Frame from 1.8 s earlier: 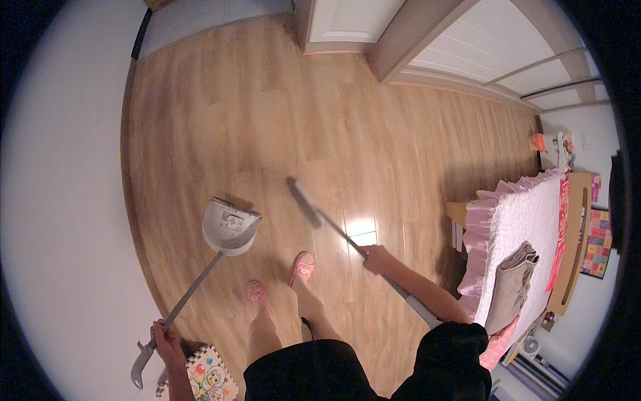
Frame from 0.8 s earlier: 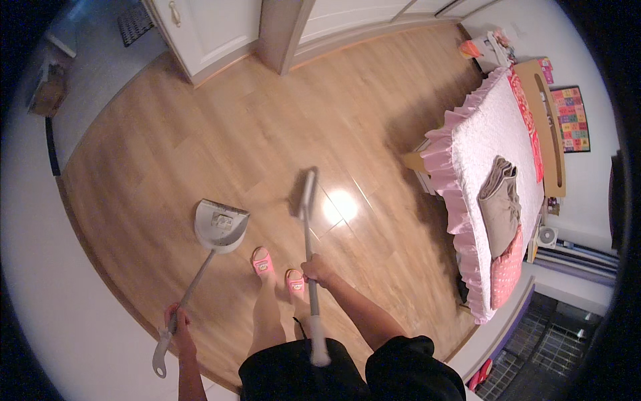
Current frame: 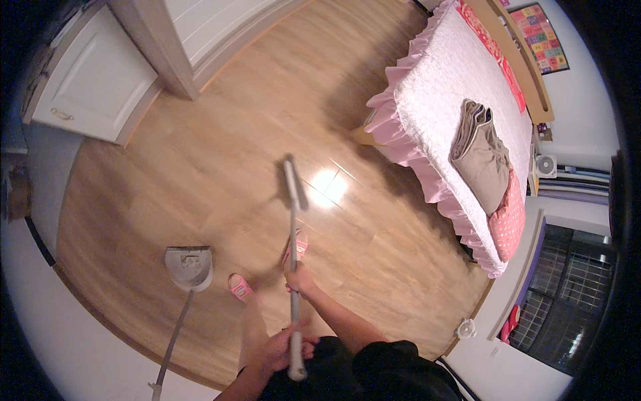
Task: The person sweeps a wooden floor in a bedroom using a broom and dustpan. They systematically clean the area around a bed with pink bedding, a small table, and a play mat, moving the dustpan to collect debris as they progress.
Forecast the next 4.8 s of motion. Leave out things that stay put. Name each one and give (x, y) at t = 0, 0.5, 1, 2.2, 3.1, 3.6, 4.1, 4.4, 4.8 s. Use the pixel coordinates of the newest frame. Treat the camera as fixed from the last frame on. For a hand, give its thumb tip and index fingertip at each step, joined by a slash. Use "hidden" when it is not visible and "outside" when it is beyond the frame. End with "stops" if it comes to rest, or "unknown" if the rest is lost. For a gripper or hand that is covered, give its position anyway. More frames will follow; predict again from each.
grey long-handled broom: (293, 251) (390, 220) (342, 173) (362, 76) (400, 34) (416, 18) (430, 2) outside outside
left hand: (296, 323)/(311, 324) (381, 265)/(385, 275) (331, 263)/(345, 274) (359, 100)/(360, 109) (422, 36)/(412, 44) outside/(387, 1) (385, 6)/(378, 6) outside outside
right hand: (286, 271)/(289, 268) (374, 240)/(374, 243) (328, 210)/(331, 208) (349, 101)/(352, 104) (393, 53)/(394, 54) (415, 20)/(415, 22) (436, 7)/(435, 8) outside outside

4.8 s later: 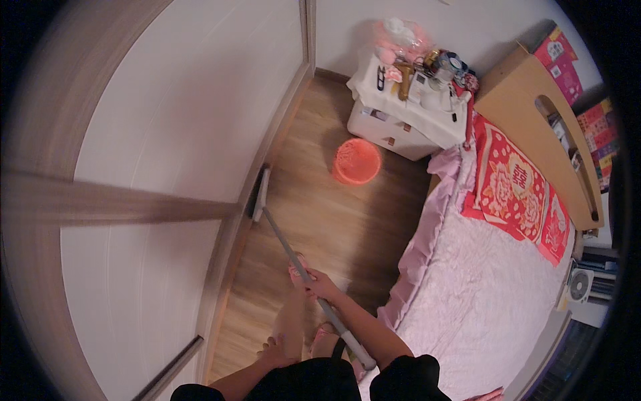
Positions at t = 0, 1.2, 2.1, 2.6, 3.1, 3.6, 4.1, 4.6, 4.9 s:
grey long-handled broom: (292, 257) (337, 122) (341, 89) (336, 96) (319, 138) (320, 142) (301, 223) (339, 269) (372, 238)
left hand: (299, 360)/(278, 336) (311, 272)/(286, 244) (292, 243)/(276, 220) (287, 241)/(271, 223) (283, 242)/(269, 218) (277, 243)/(266, 221) (267, 282)/(260, 255) (257, 301)/(253, 271) (252, 299)/(249, 270)
right hand: (302, 284)/(303, 271) (343, 129)/(341, 132) (344, 92)/(342, 94) (338, 103)/(337, 102) (319, 149)/(318, 151) (322, 147)/(321, 147) (300, 242)/(301, 236) (332, 307)/(339, 300) (365, 264)/(373, 258)

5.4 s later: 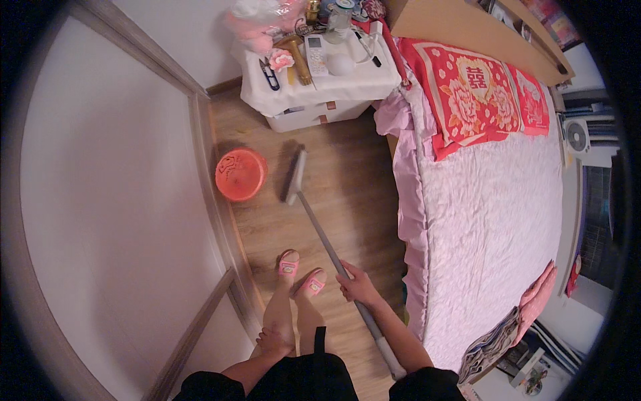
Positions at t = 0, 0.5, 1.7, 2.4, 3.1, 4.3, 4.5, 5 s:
grey long-handled broom: (329, 248) (346, 242) (268, 172) (324, 227) (357, 226) (391, 224) (399, 212) (402, 234)
left hand: (292, 345)/(275, 324) (290, 347)/(273, 325) (288, 346)/(272, 323) (286, 340)/(273, 319) (314, 273)/(311, 265) (317, 270)/(317, 266) stops
right hand: (339, 277)/(339, 263) (351, 257)/(350, 251) (278, 192)/(275, 176) (331, 244)/(331, 233) (368, 241)/(367, 231) (386, 241)/(391, 234) (396, 225)/(402, 219) (394, 252)/(401, 247)

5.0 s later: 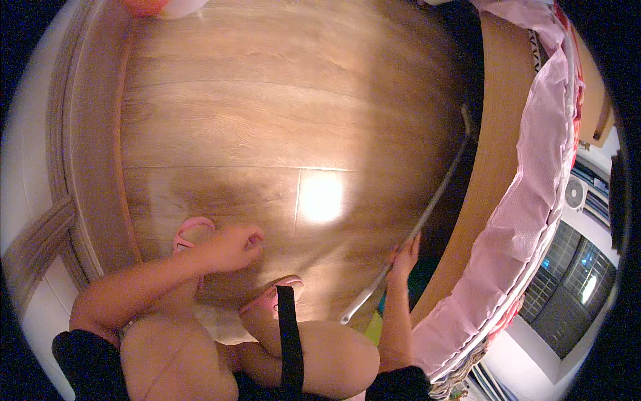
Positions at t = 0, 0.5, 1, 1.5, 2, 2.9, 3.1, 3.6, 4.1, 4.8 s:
grey long-handled broom: (429, 211) (404, 265) (430, 216) (430, 199) (438, 167) (437, 230) (443, 208) (378, 214) (415, 215) (436, 271)
left hand: (259, 249)/(260, 240) (283, 232)/(282, 225) (259, 231)/(260, 225) (242, 224)/(242, 220) (247, 223)/(248, 220) (251, 221)/(252, 218) (247, 225)/(248, 222) (275, 267)/(276, 261) (373, 236)/(375, 228) (346, 387)/(349, 383)
right hand: (408, 238)/(417, 231) (353, 346)/(365, 334) (381, 289)/(378, 289) (395, 240)/(391, 241) (419, 201)/(417, 200) (425, 239)/(420, 240) (443, 203)/(438, 204) (352, 230)/(341, 235) (432, 204)/(427, 209) (421, 294)/(416, 304)

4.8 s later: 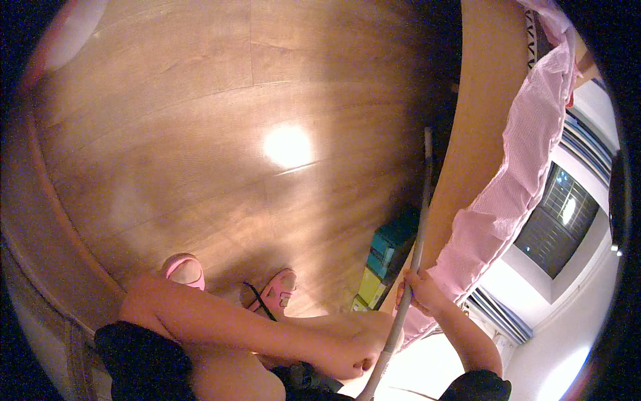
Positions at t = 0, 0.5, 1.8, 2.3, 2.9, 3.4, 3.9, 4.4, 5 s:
grey long-handled broom: (419, 246) (401, 289) (371, 201) (381, 321) (382, 379) outside (373, 387) outside outside
left hand: (362, 371)/(362, 366) (343, 347)/(343, 344) (360, 221)/(347, 216) (363, 336)/(349, 339) outside outside outside outside outside
right hand: (407, 269)/(404, 278) (383, 362)/(384, 372) (387, 369)/(362, 342) outside outside outside outside outside outside

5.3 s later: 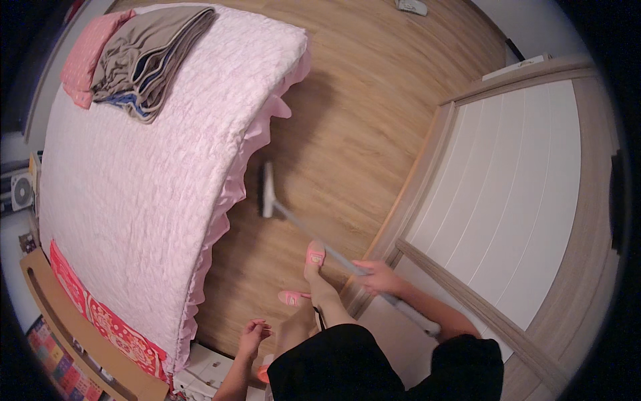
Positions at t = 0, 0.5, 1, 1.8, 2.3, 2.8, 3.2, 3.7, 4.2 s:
grey long-handled broom: (330, 251) (347, 221) (351, 217) (307, 284) (276, 355) (299, 289) (286, 311) (293, 231) (343, 146)
left hand: (261, 323)/(264, 322) (247, 303)/(249, 303) (204, 235)/(206, 235) (236, 311)/(235, 314) (237, 376)/(235, 376) (244, 306)/(246, 304) (215, 329)/(221, 318) (248, 224)/(253, 220) (264, 167)/(265, 149)
right hand: (358, 279)/(351, 262) (361, 252)/(360, 238) (351, 252)/(355, 238) (278, 338)/(283, 331) (253, 351)/(249, 354) (258, 270)/(263, 269) (257, 299)/(253, 300) (262, 213)/(258, 214) (304, 142)/(293, 149)

